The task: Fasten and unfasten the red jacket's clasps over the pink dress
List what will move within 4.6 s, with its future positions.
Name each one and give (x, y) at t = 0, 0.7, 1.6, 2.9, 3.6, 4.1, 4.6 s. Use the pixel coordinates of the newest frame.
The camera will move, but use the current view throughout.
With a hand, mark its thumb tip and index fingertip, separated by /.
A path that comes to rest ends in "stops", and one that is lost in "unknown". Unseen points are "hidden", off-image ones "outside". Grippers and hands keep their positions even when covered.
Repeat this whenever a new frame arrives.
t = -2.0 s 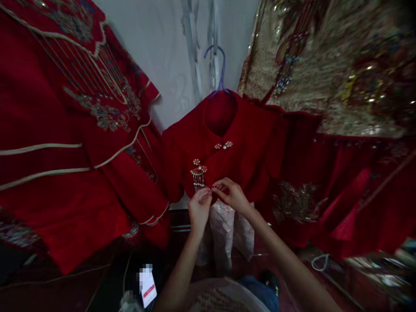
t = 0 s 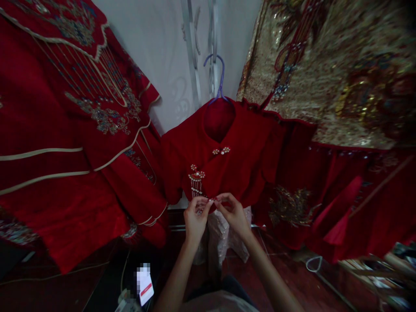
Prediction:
small red jacket with clasps: (221, 163) (221, 163) (222, 163) (231, 165) (221, 125) (170, 162) (167, 184)
pink brocade dress: (221, 234) (221, 234) (221, 234) (221, 234) (221, 234) (223, 202) (221, 201)
left hand: (211, 203)/(208, 201) (216, 208)/(214, 207) (199, 173)/(200, 171) (224, 151)/(223, 151) (156, 135)/(163, 123) (164, 125)/(162, 126) (152, 154)/(160, 152)
right hand: (217, 202)/(217, 199) (219, 204)/(221, 200) (225, 204)/(230, 205) (253, 175)/(262, 177) (247, 128)/(268, 119) (258, 118)/(265, 128) (258, 118)/(262, 130)

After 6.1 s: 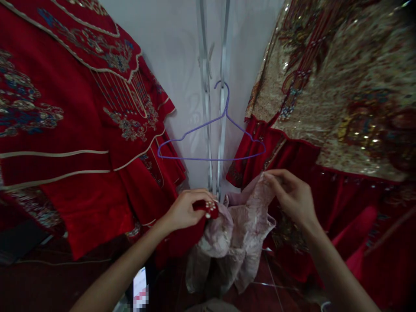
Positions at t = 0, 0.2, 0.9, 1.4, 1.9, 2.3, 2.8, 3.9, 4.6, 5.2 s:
small red jacket with clasps: (185, 236) (220, 235) (209, 206) (203, 217) (205, 208) (167, 196) (163, 197) (178, 182) (189, 140) (198, 150)
pink brocade dress: (234, 238) (255, 235) (257, 237) (257, 235) (247, 229) (228, 222) (224, 221) (230, 223) (228, 217) (228, 216)
left hand: (202, 211)/(216, 209) (241, 187)/(251, 186) (216, 177)/(226, 176) (217, 178)/(223, 179) (214, 172)/(218, 171) (169, 161)/(167, 157) (162, 162)/(161, 158) (186, 141)/(184, 140) (189, 129)/(189, 128) (195, 133)/(198, 131)
right hand: (269, 178)/(266, 175) (278, 165)/(276, 161) (320, 156)/(319, 153) (306, 144)/(305, 142) (273, 138)/(271, 141) (270, 136)/(273, 142) (269, 136)/(272, 142) (269, 138)/(273, 143) (285, 127)/(278, 144) (214, 163)/(212, 170)

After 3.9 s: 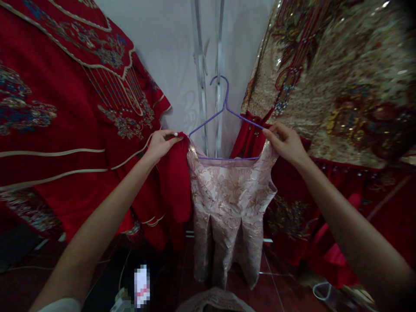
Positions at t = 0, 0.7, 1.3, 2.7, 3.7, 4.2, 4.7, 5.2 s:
small red jacket with clasps: (177, 178) (186, 136) (195, 146) (197, 145) (220, 141) (218, 143) (221, 171) (223, 173)
pink brocade dress: (229, 212) (225, 208) (226, 210) (221, 201) (217, 233) stops
left hand: (183, 137)/(181, 136) (186, 126)/(186, 124) (192, 129)/(194, 128) (191, 129)/(191, 130) (192, 128)/(191, 130) (170, 148)/(170, 141) (218, 151)/(219, 152) (220, 167)/(218, 156)
right hand: (263, 132)/(267, 138) (278, 121)/(272, 138) (212, 158)/(209, 165) (224, 160)/(219, 161) (278, 134)/(275, 130) (268, 145)/(267, 139) (223, 154)/(223, 153) (225, 160)/(228, 153)

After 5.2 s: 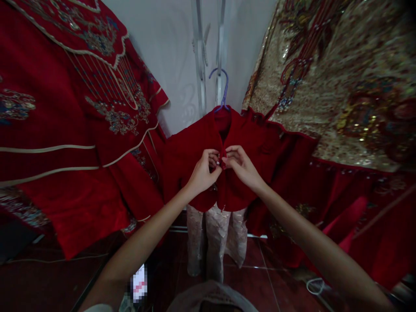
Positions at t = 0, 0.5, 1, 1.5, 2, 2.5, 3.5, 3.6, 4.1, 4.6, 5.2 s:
small red jacket with clasps: (222, 173) (223, 178) (221, 178) (222, 178) (222, 174) (220, 163) (223, 169) (223, 167) (222, 166) (219, 160) (220, 160)
left hand: (219, 167)/(218, 154) (215, 170)/(213, 166) (216, 170)/(216, 167) (219, 168)/(220, 169) (226, 167)/(230, 164) (225, 178)/(229, 176) (209, 181)/(211, 177) (199, 179)/(199, 176) (203, 174)/(196, 172) (200, 175)/(200, 172) (203, 176)/(202, 173)
right hand: (225, 159)/(228, 152) (222, 166)/(222, 160) (223, 165)/(219, 159) (224, 166)/(222, 157) (228, 185)/(233, 156) (230, 179)/(233, 165) (216, 206)/(218, 198) (216, 207)/(219, 197) (214, 195)/(219, 188) (207, 177)/(204, 169) (209, 172)/(203, 169)

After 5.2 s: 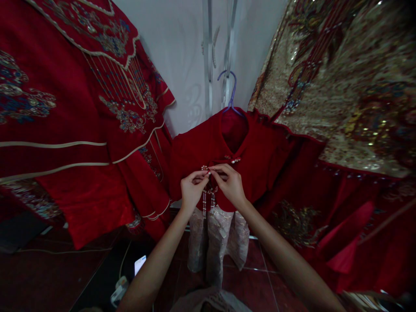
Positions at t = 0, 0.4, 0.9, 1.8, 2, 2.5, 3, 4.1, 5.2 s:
left hand: (209, 175)/(207, 172) (198, 176)/(196, 173) (208, 178)/(207, 175) (214, 185)/(217, 185) (226, 179)/(227, 178) (226, 177)/(227, 177) (207, 176)/(205, 172) (206, 177)/(207, 173) (213, 194)/(213, 193)
right hand: (214, 171)/(209, 169) (226, 178)/(224, 176) (214, 181)/(215, 173) (216, 183)/(222, 177) (233, 182)/(237, 178) (237, 184)/(243, 179) (216, 175)/(221, 169) (218, 176)/(219, 174) (236, 193)/(240, 193)

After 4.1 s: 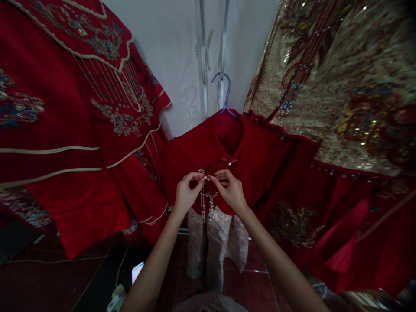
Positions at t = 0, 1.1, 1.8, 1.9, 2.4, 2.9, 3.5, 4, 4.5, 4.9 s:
left hand: (202, 180)/(204, 176) (210, 196)/(211, 196) (212, 200)/(215, 193) (214, 201)/(215, 197) (211, 199)/(214, 193) (210, 201)/(212, 196) (212, 207)/(212, 199) (210, 205)/(211, 200) (208, 203)/(211, 196) (210, 199)/(211, 193)
right hand: (215, 179)/(216, 177) (234, 195)/(238, 195) (230, 202)/(228, 202) (230, 202)/(228, 202) (226, 199)/(225, 198) (223, 201)/(221, 199) (215, 202)/(214, 199) (215, 200)/(214, 196) (229, 199)/(229, 195) (218, 201)/(220, 190)

